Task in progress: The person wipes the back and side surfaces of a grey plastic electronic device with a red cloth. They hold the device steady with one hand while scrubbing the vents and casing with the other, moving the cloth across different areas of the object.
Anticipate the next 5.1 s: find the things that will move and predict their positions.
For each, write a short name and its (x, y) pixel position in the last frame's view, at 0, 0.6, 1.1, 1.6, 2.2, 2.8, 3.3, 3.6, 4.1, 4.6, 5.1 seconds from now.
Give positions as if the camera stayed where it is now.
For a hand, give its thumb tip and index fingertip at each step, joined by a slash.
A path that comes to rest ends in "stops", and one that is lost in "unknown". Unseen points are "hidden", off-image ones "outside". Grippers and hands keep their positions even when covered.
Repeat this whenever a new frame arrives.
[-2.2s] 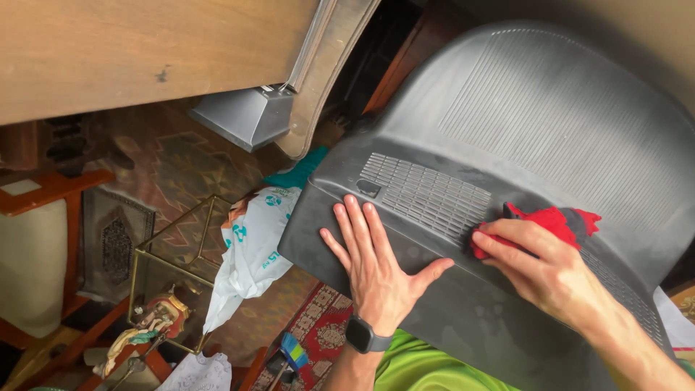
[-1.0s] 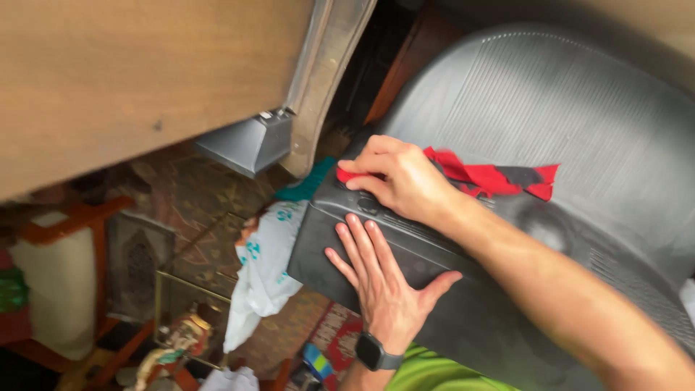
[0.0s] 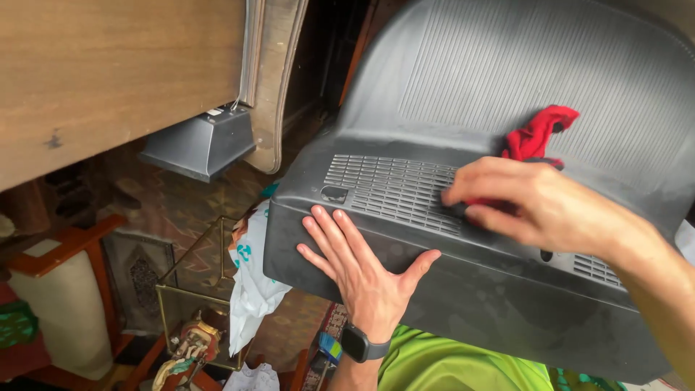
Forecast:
red and black cloth: (532, 143) (504, 143) (487, 134) (489, 135) (495, 135) (477, 134) (494, 130) (474, 126) (474, 125) (469, 123) (477, 127)
right hand: (470, 215)/(446, 202) (429, 228)/(426, 216) (401, 210)/(391, 215) (409, 211)/(399, 215) (400, 203)/(395, 214) (363, 190)/(361, 201) (390, 194)/(381, 206) (397, 193)/(382, 204) (370, 187)/(357, 194) (383, 179)/(363, 188) (439, 191)/(423, 206)

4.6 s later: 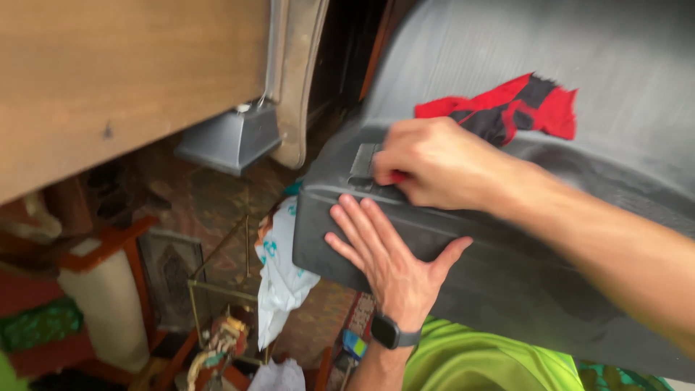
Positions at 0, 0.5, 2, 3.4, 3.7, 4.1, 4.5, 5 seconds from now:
red and black cloth: (497, 114) (505, 117) (503, 118) (506, 109) (504, 106) (474, 105) (473, 101) (477, 97)
right hand: (409, 173)/(390, 183) (467, 184)/(451, 199) (453, 203)/(452, 216) (405, 168)/(397, 178) (409, 177)/(388, 174) (389, 177)/(384, 174) (398, 169)/(377, 169) (415, 176)/(407, 169)

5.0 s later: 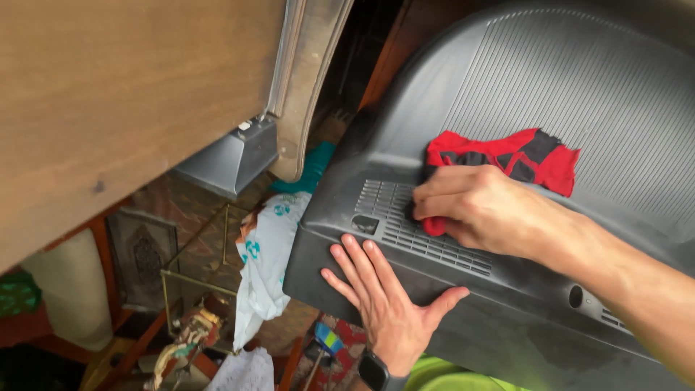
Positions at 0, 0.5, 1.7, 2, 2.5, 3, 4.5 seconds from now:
red and black cloth: (497, 157) (518, 165) (504, 140) (509, 149) (521, 153) (518, 163) (496, 166)
left hand: (471, 291)/(366, 245) (466, 292)/(361, 247) (468, 288)/(364, 244) (465, 290)/(360, 245) (466, 291)/(362, 245) (462, 294)/(363, 248) (346, 244)/(322, 224)
right hand: (425, 225)/(417, 217) (512, 240)/(507, 235) (362, 170)/(356, 176) (496, 220)/(488, 208) (497, 224)/(483, 219) (502, 242)/(492, 235) (365, 228)/(355, 215)

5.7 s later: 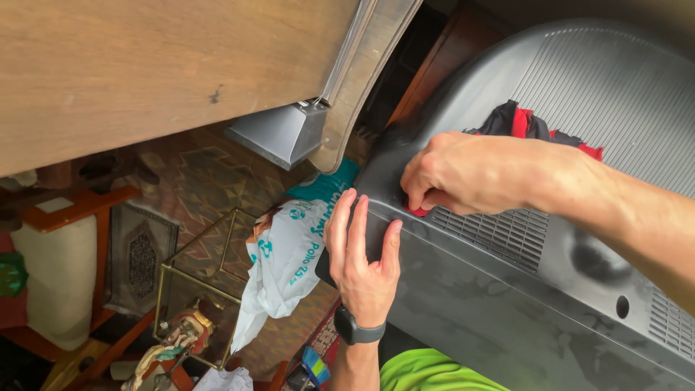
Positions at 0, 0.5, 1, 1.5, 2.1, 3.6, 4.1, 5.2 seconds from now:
red and black cloth: (519, 126) (529, 146) (523, 138) (520, 119) (519, 112) (527, 124) (529, 121) (607, 157)
left hand: (395, 222)/(365, 199) (398, 220)/(366, 198) (398, 219)/(368, 195) (398, 216)/(367, 195) (395, 216)/(367, 197) (393, 217)/(365, 196) (389, 216)/(360, 195) (549, 286)/(508, 235)
right hand: (425, 203)/(420, 213) (407, 197)/(407, 195) (508, 156)/(481, 151) (428, 193)/(421, 189) (425, 195)/(443, 213) (451, 182)/(441, 187) (473, 167)/(465, 173) (556, 231)/(543, 220)

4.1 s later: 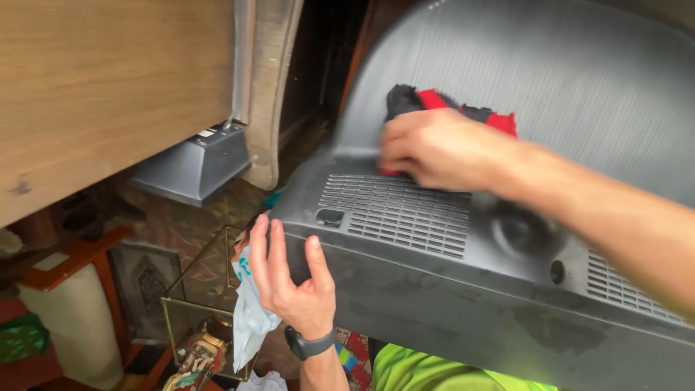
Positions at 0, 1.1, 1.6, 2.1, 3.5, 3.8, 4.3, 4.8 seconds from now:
red and black cloth: (437, 106) (519, 129) (519, 134) (523, 144) (649, 214) (672, 240) (527, 256) (186, 297)
left hand: (309, 239)/(278, 223) (477, 277)/(432, 231) (477, 272)/(430, 224) (481, 281)/(431, 225) (447, 252)/(424, 211) (620, 351)/(575, 286) outside/(415, 368) (283, 375)/(289, 350)
right hand: (393, 165)/(388, 172) (485, 214)/(472, 205) (456, 211)/(454, 215) (500, 227)/(496, 222) (673, 286)/(680, 263) (678, 298)/(666, 286) (489, 305)/(473, 274) (228, 339)/(228, 330)

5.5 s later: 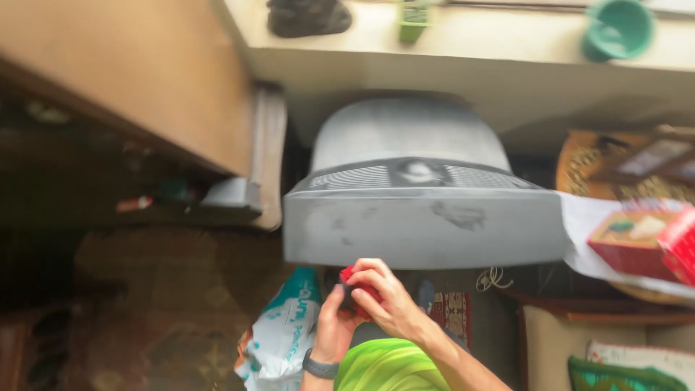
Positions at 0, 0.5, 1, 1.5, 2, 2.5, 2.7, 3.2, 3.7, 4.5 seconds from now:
red and black cloth: (353, 286) (523, 279) (591, 280) (546, 280) (585, 252) (538, 196) (513, 196) (471, 202) (518, 199) (440, 239)
left hand: (341, 286)/(358, 278) (537, 275)/(542, 270) (604, 299)/(544, 257) (535, 303)/(525, 294) (581, 274)/(580, 271) (562, 206)/(533, 177) (560, 206)/(525, 184) (557, 204)/(522, 183) (545, 205)/(523, 183) (551, 198)/(523, 179)
right hand: (356, 290)/(348, 283) (528, 274)/(509, 269) (600, 297)/(576, 283) (568, 305)/(563, 305) (602, 281)/(565, 267) (541, 212)/(525, 192) (518, 201)/(492, 191) (465, 189)/(461, 199) (514, 198)/(506, 191) (444, 228)/(436, 233)

